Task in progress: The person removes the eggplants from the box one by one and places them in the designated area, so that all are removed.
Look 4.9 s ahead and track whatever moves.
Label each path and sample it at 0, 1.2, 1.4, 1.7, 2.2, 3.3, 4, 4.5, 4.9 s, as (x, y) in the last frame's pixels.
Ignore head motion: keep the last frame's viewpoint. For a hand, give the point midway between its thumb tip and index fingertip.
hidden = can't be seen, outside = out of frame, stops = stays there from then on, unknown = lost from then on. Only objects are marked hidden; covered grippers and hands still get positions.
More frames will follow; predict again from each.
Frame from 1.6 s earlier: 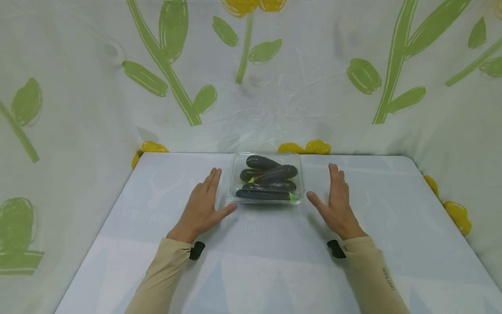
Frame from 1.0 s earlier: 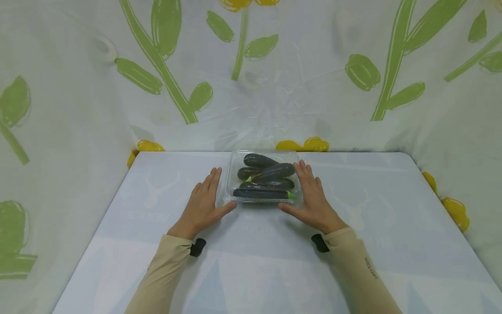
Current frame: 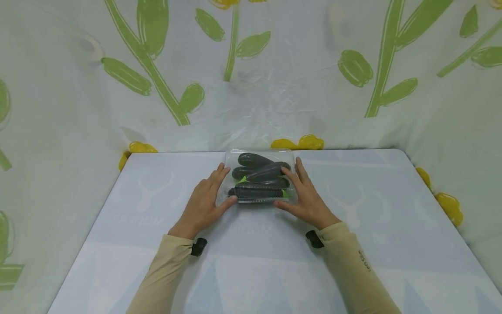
clear plastic clamshell box: (260, 177) (257, 178) (256, 179) (257, 179) (257, 179) (256, 178) (256, 167) (257, 160) (258, 160)
left hand: (230, 184) (225, 177) (225, 177) (224, 178) (224, 180) (219, 168) (218, 146) (222, 140) (220, 145)
right hand: (277, 187) (279, 187) (279, 187) (279, 189) (282, 190) (290, 171) (295, 146) (289, 142) (295, 145)

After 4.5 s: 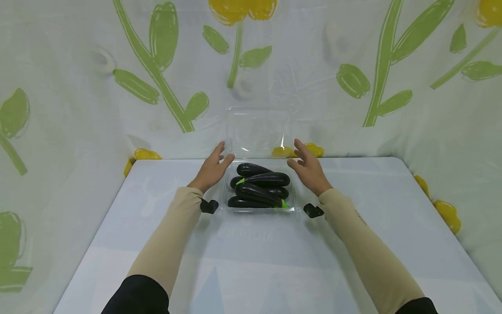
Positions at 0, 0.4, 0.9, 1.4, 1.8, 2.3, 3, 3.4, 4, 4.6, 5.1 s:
dark purple eggplant: (257, 193) (257, 193) (257, 193) (257, 193) (257, 193) (255, 194) (253, 194) (253, 194) (264, 178) (300, 171) (324, 177)
left hand: (226, 147) (224, 152) (217, 160) (218, 191) (225, 197) (229, 198) stops
right hand: (291, 149) (296, 152) (302, 152) (285, 155) (260, 177) (250, 194) (250, 196) (250, 195) (263, 180) (298, 172) (323, 178)

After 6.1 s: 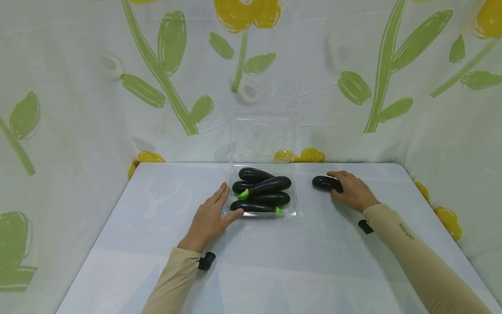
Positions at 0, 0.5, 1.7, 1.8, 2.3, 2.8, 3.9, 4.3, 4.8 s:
dark purple eggplant: (331, 184) (331, 185) (341, 188) stops
dark purple eggplant: (267, 186) (267, 186) (267, 186) (267, 186) (269, 189) (269, 193) (272, 196) (281, 189) (307, 180)
right hand: (330, 182) (329, 184) (294, 176) (287, 177) (271, 182) (272, 186) (271, 189) (278, 184) (303, 178)

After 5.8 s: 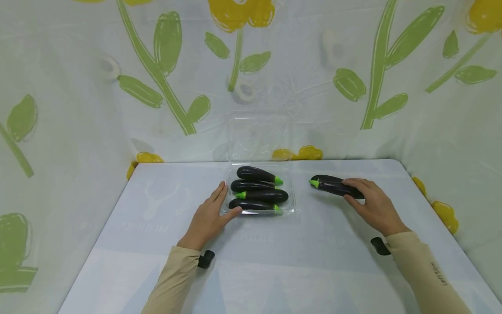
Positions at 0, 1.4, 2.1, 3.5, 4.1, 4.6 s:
right hand: (344, 192) (345, 196) (337, 186) (261, 160) (246, 164) (246, 173)

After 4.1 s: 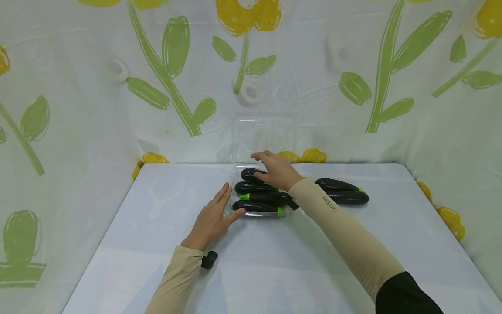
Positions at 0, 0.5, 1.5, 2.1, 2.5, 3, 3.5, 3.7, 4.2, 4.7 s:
dark purple eggplant: (256, 175) (256, 175) (255, 173) (256, 174) (262, 173) (286, 182) (323, 188) (336, 190) (342, 199) (341, 206)
right hand: (251, 166) (250, 174) (248, 174) (249, 173) (256, 175) (283, 186) (318, 191) (332, 194) (340, 203) (336, 208)

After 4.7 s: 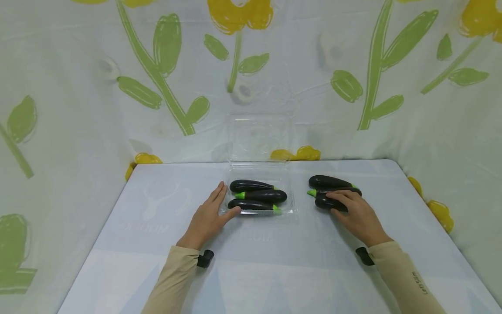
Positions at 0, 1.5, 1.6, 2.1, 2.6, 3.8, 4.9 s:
dark purple eggplant: (334, 202) (335, 206) (335, 206) (345, 207) stops
right hand: (330, 205) (326, 201) (325, 199) (306, 196) (287, 197) (265, 195) (265, 196)

